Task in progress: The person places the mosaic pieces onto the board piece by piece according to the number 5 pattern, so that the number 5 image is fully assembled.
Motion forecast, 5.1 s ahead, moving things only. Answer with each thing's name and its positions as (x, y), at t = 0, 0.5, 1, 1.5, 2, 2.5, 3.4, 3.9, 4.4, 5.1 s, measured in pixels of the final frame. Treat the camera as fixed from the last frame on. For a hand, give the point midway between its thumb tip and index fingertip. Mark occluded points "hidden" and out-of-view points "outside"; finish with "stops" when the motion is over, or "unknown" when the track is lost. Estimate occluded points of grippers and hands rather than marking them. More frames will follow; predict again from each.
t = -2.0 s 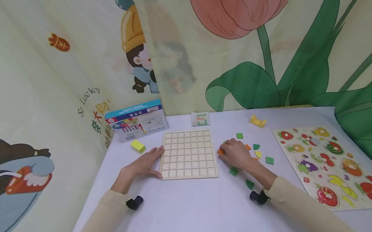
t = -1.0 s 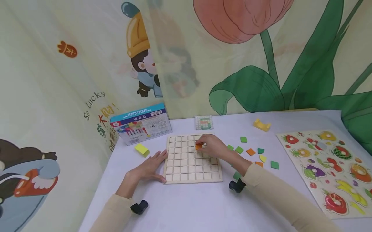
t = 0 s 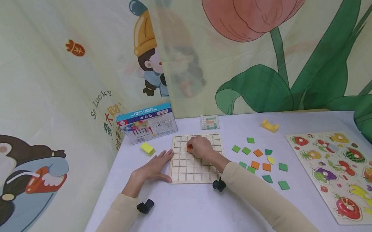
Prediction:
orange square tile: (258, 153) (258, 153) (258, 153) (258, 153) (258, 153) (244, 148) (189, 154) stops
right hand: (187, 150) (189, 148) (229, 140) (255, 154) (256, 154) (242, 149) (186, 155) (186, 155) (189, 155) (250, 163)

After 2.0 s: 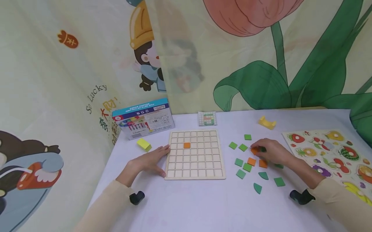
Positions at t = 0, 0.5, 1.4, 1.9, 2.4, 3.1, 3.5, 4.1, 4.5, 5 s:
orange square tile: (255, 150) (241, 146) (186, 151) stops
orange square tile: (251, 162) (251, 162) (251, 162) (251, 162) (251, 162) (251, 161) (250, 161) (230, 150) (199, 150) (195, 151)
right hand: (253, 152) (239, 146) (183, 152) (183, 151) (187, 151) (247, 160) (249, 163) (228, 151) (197, 150) (193, 151)

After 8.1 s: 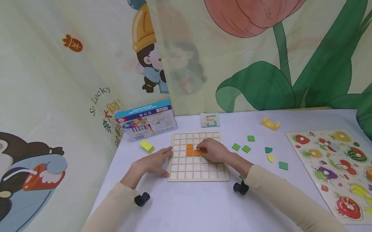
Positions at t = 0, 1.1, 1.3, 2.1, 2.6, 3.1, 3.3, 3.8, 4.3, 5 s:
yellow quarter-circle tile: (271, 158) hidden hidden (270, 157) (235, 150) (211, 150) (211, 149) (212, 151) stops
right hand: (198, 153) (238, 149) (253, 147) (266, 156) (232, 150) (207, 151) (208, 150) (211, 152) (208, 153) (215, 148)

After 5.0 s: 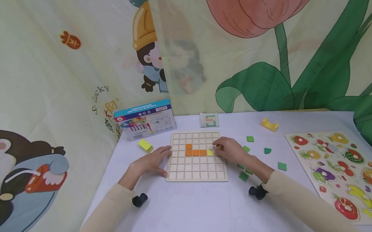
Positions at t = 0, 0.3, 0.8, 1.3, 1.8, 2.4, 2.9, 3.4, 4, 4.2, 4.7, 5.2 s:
light green square tile: (250, 139) (250, 139) (249, 140) (224, 137) (208, 140) stops
light green square tile: (235, 147) (235, 147) (235, 147) (235, 147) (235, 147) (235, 147) (235, 147) (230, 144) (204, 140) stops
right hand: (214, 148) (242, 137) (249, 139) (223, 136) (207, 139) (219, 136) (232, 146) (228, 143) (202, 139) (199, 140) (200, 140) (231, 140)

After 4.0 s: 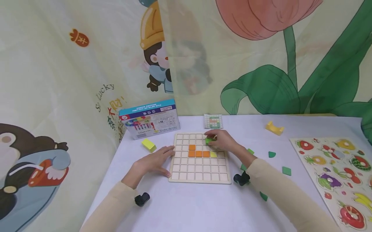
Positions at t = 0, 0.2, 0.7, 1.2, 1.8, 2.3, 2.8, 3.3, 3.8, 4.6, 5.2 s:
light green square tile: (251, 151) (251, 151) (251, 151) (251, 151) (250, 151) (245, 149) (208, 138) (199, 140) stops
right hand: (206, 140) (203, 141) (204, 141) (235, 143) (248, 150) (244, 146) (207, 136) (197, 140) (199, 140) (259, 150) (264, 155)

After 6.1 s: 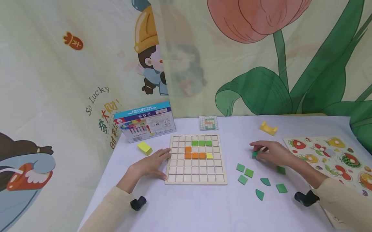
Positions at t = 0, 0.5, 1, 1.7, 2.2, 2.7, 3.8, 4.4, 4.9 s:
dark green quarter-circle tile: (255, 155) (203, 139) (189, 143) stops
green square tile: (281, 170) (281, 170) (281, 170) (281, 170) (281, 170) (281, 170) (270, 164) (214, 161) (210, 162)
right hand: (253, 152) (202, 138) (186, 143) (186, 143) (196, 137) (247, 146) (266, 164) (211, 161) (207, 164)

